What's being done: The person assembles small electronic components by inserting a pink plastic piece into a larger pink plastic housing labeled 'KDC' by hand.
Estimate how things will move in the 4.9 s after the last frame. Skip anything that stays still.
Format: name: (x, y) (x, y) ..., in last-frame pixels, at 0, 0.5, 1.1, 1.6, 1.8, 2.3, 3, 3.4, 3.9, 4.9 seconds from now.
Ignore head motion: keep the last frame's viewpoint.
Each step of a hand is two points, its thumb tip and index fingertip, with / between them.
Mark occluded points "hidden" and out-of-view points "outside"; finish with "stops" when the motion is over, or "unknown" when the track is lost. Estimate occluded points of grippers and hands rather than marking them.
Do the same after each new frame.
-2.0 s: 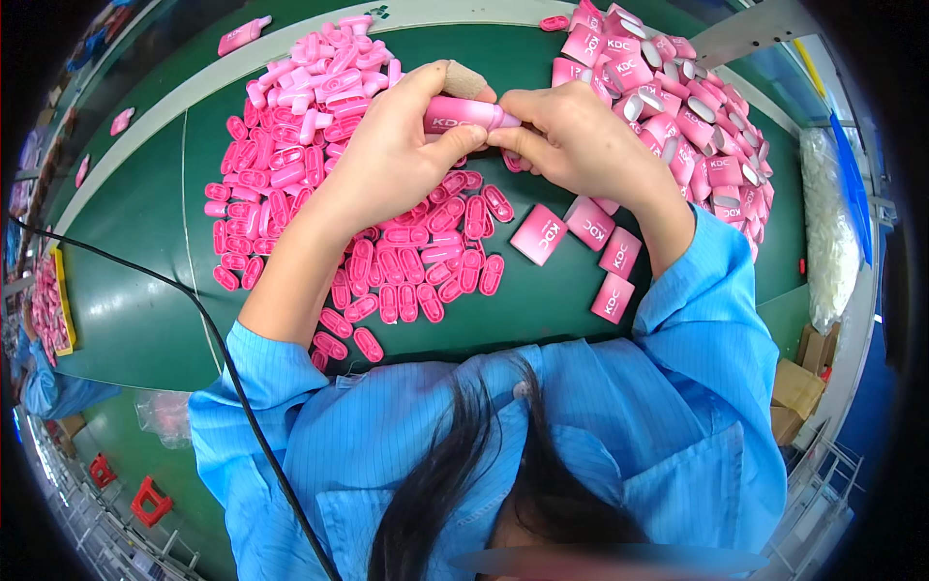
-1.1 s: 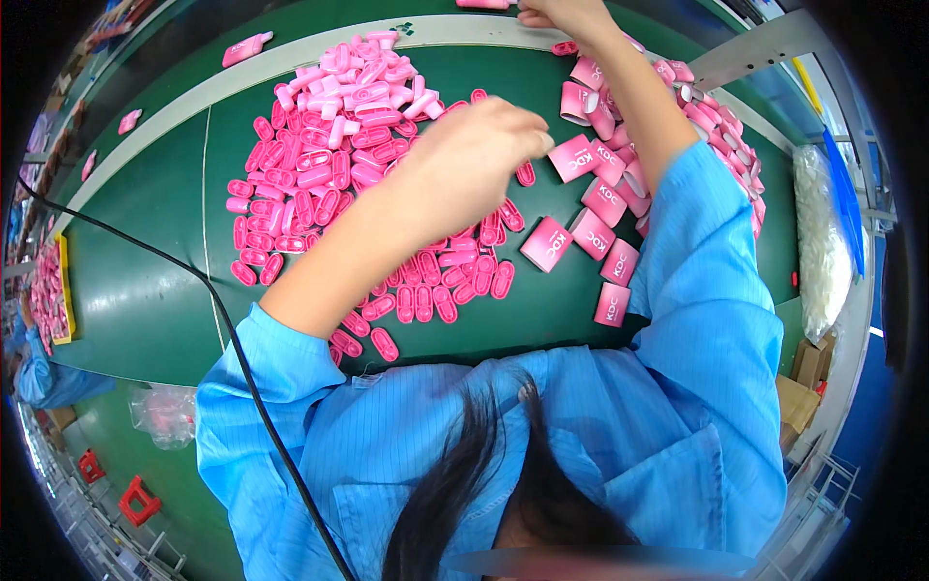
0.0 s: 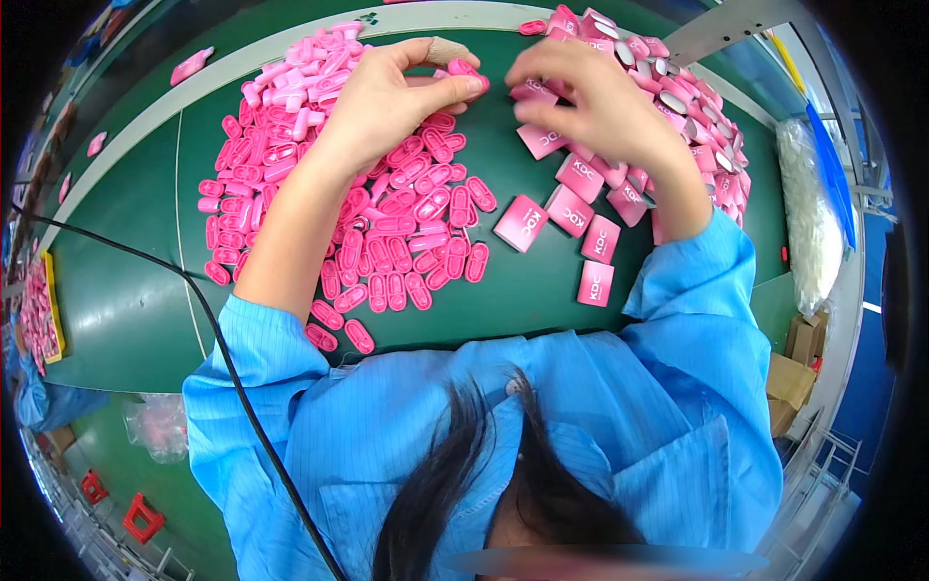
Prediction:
pink KDC housing: (534, 92) (517, 58) (490, 68) (488, 78) (485, 72) (388, 42) (405, 65) (428, 73) (427, 81) (438, 96)
dark pink oval base cap: (467, 74) (447, 61) (452, 66) (456, 81) (449, 74) (355, 55) (372, 72) (386, 81) (388, 88) (406, 101)
light pink nozzle cap: hidden hidden hidden hidden hidden hidden (459, 61) (472, 67) (473, 78) (485, 92)
left hand: (478, 87)/(474, 70) (453, 73)/(451, 58) (456, 80)/(449, 56) (463, 93)/(459, 66) (459, 88)/(444, 61) (412, 33)/(421, 23) (430, 61)/(432, 44) (453, 83)/(448, 58) (463, 91)/(453, 65) (474, 111)/(466, 85)
right hand: (532, 107)/(524, 80) (516, 66)/(508, 40) (488, 84)/(480, 61) (492, 96)/(483, 68) (484, 92)/(480, 61) (421, 54)/(428, 22) (471, 63)/(462, 44) (476, 73)/(469, 52) (481, 83)/(474, 65) (492, 92)/(489, 84)

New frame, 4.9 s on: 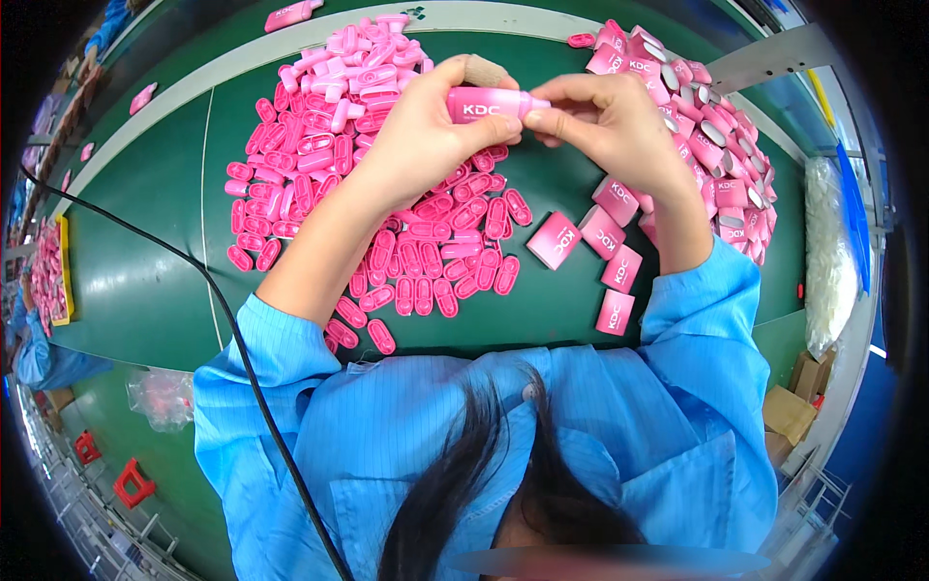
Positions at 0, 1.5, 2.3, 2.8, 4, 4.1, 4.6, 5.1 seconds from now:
pink KDC housing: (485, 106) outside stops
light pink nozzle cap: (531, 106) hidden outside stops
pink KDC housing: (553, 240) (563, 227) (519, 69) (515, 74) (387, 39) (411, 48) (484, 78) (468, 82)
dark pink oval base cap: hidden (520, 104) (476, 66) (478, 71) (363, 48) (387, 55) (432, 86) (427, 88)
light pink nozzle cap: hidden hidden hidden hidden (445, 74) (471, 54) (514, 71) (513, 78)
left hand: (517, 123)/(510, 94) (522, 110)/(523, 92) (484, 77)/(475, 61) (498, 83)/(471, 47) (425, 39)/(424, 17) (448, 54)/(447, 27) (503, 91)/(499, 66) (498, 93)/(490, 63)
right hand: (537, 106)/(533, 96) (569, 237)/(549, 201) (518, 83)/(516, 57) (517, 87)/(513, 61) (449, 77)/(470, 65) (473, 64)/(490, 59) (513, 60)/(516, 75) (515, 79)/(513, 81)

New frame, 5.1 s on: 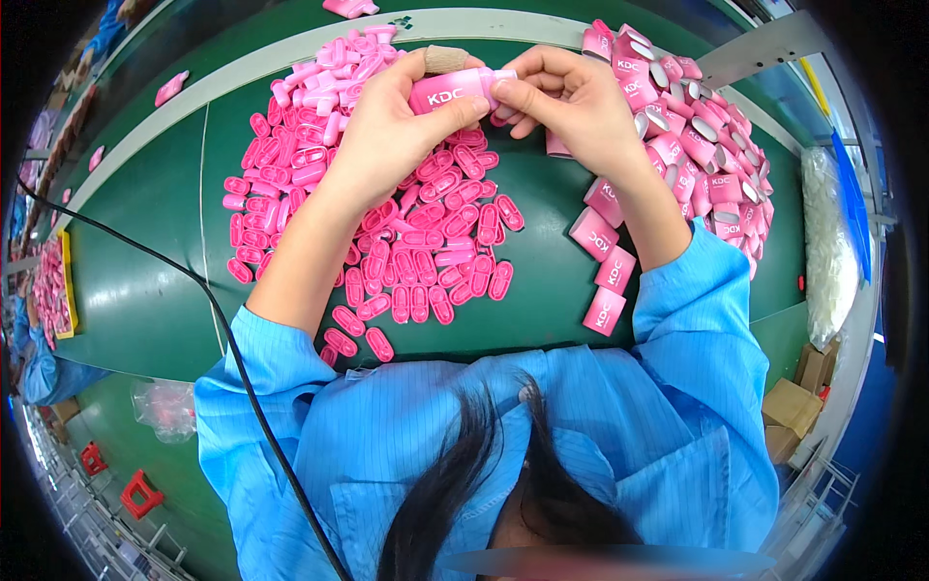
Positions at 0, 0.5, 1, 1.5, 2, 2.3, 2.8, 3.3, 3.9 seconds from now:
pink KDC housing: (447, 94) (457, 115) (447, 100) outside (325, 13) stops
dark pink oval base cap: (412, 99) (428, 115) (415, 101) outside hidden hidden hidden hidden hidden
light pink nozzle cap: (496, 84) (500, 113) (494, 91) (504, 1) outside (356, 4) stops
pink KDC housing: hidden hidden hidden (564, 136) (561, 137) (531, 107) (502, 77) (504, 78) (388, 48)
dark pink oval base cap: hidden hidden hidden (482, 108) (479, 111) (470, 94) (457, 71) (464, 77) (367, 57)
left hand: (483, 101)/(474, 70) (499, 138)/(492, 105) (494, 119)/(487, 82) (451, 72)/(455, 34) (472, 128)/(476, 104) (478, 113)/(474, 90) (461, 77)/(464, 47) (469, 94)/(468, 57) (422, 27)/(425, 10)
right hand: (499, 85)/(498, 86) (504, 124)/(517, 132) (491, 106)/(497, 108) outside/(515, 19) (561, 141)/(574, 111) (525, 125)/(521, 86) (509, 91)/(506, 67) (514, 95)/(508, 62) (442, 64)/(442, 29)

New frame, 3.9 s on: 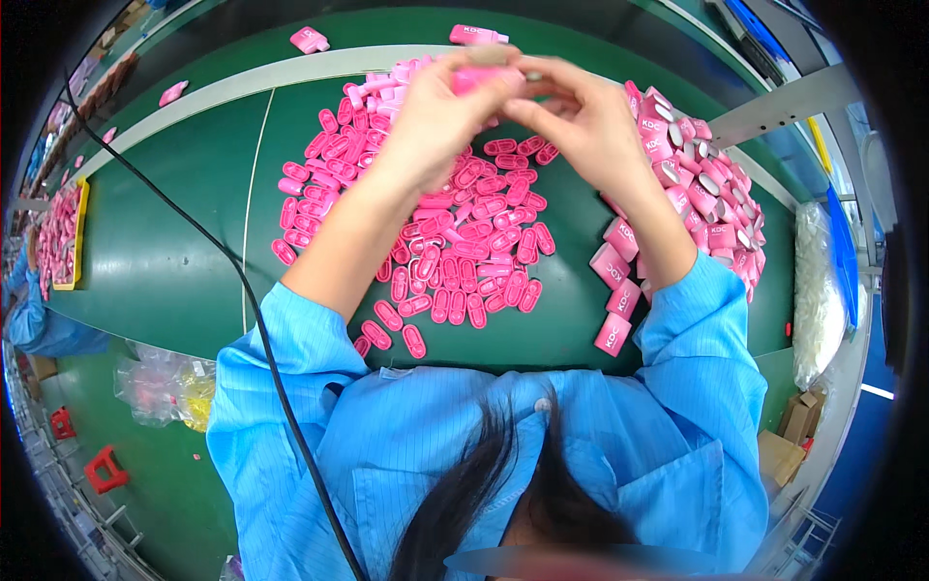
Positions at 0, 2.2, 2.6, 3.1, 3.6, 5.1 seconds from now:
pink KDC housing: (486, 80) (545, 87) (442, 68) (506, 98) (467, 294) (526, 189)
light pink nozzle cap: hidden (564, 170) (564, 170) hidden hidden (556, 238)
left hand: (511, 68)/(507, 53) (533, 80)/(509, 44) (449, 47)/(457, 38) (540, 114)/(534, 71) (491, 325)/(523, 283) (526, 190)/(525, 159)
right hand: (516, 102)/(517, 72) (544, 102)/(527, 95) (493, 108)/(502, 87) (589, 185)/(570, 167) (587, 169)/(585, 155) (559, 252)/(555, 237)

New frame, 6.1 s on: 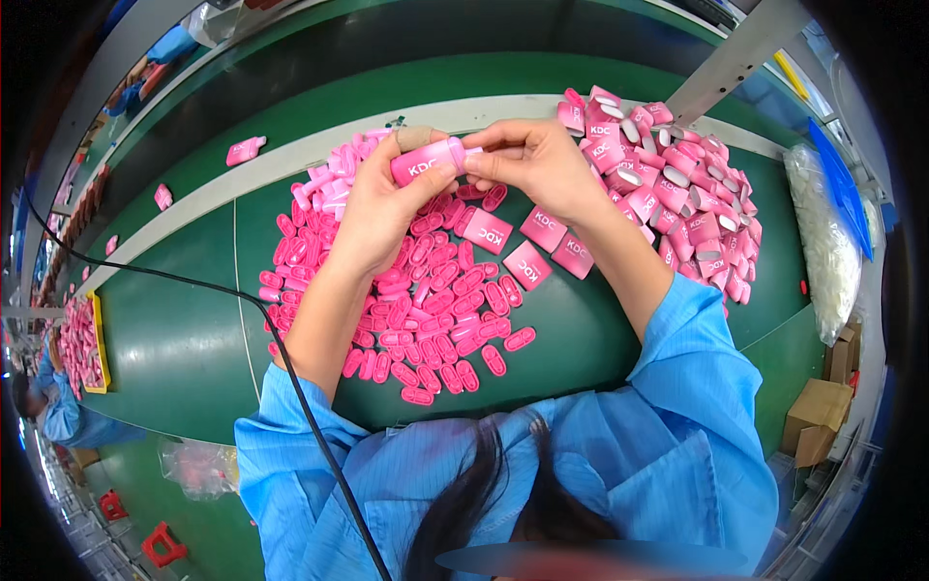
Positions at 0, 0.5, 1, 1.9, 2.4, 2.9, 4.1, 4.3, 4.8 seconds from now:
pink KDC housing: (424, 163) (407, 163) (432, 179) (446, 188) (443, 171) (490, 81) (387, 99) stops
dark pink oval base cap: (395, 171) (379, 172) (401, 184) (415, 192) (413, 178) (468, 81) hidden hidden hidden
light pink nozzle cap: (463, 153) (461, 179) (471, 169) (479, 187) (473, 167) (513, 83) (468, 93) stops
pink KDC housing: (486, 231) (486, 231) (486, 231) (486, 231) (486, 231) (486, 231) (517, 132) (510, 145) (511, 142)
dark pink oval base cap: hidden hidden hidden hidden hidden hidden (476, 187) (469, 174) (455, 159)
left hand: (448, 167)/(446, 144) (421, 165)/(427, 137) (459, 185)/(451, 156) (471, 197)/(467, 176) (468, 185)/(456, 144) (491, 223)/(519, 205) (471, 190)/(475, 173) (474, 187)/(473, 166) (458, 164)/(458, 145)
right hand: (468, 160)/(461, 149) (477, 197)/(465, 178) (474, 177)/(471, 173) (480, 198)/(495, 193) (478, 177)/(484, 165) (506, 75)/(507, 82) (523, 138)/(510, 124) (512, 156)/(502, 139) (512, 151)/(503, 132)

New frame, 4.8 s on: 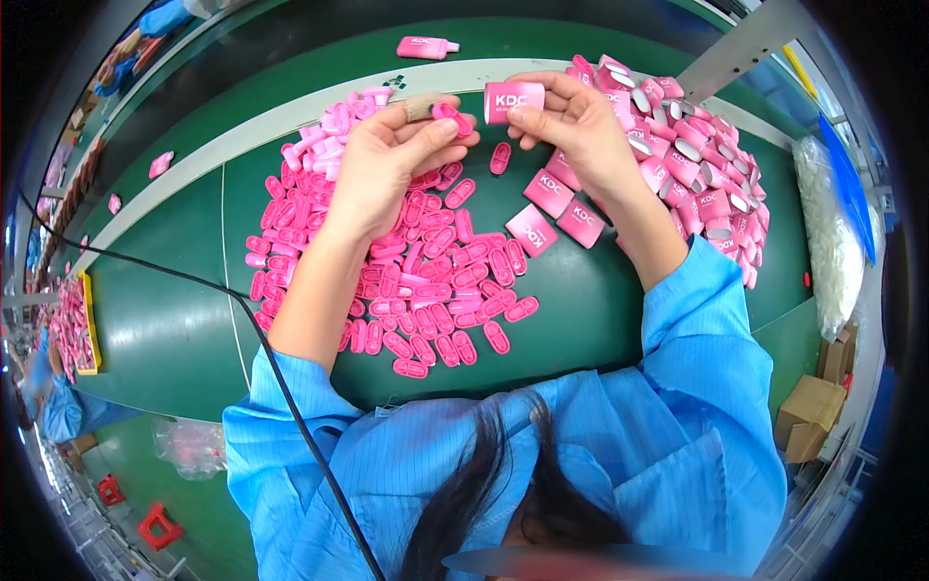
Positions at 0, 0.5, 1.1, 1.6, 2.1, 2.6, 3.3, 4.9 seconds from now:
pink KDC housing: (514, 102) (504, 130) (493, 141) (470, 148) (337, 107) (401, 131) (447, 147) (447, 175)
dark pink oval base cap: (451, 118) (461, 129) (461, 143) (443, 148) (412, 143) (382, 138) (409, 154) (413, 172)
light pink nozzle cap: hidden hidden hidden hidden hidden (485, 96) (485, 134) (489, 167)
left hand: (455, 122)/(455, 103) (471, 143)/(464, 118) (473, 153)/(462, 127) (490, 149)/(483, 112) (361, 78)/(362, 67) (440, 124)/(430, 101) (466, 150)/(462, 126) (475, 169)/(478, 144)
right hand: (516, 110)/(506, 91) (499, 142)/(491, 118) (498, 156)/(487, 130) (485, 158)/(476, 129) (384, 97)/(353, 89) (481, 112)/(480, 93) (493, 141)/(481, 127) (486, 174)/(500, 189)

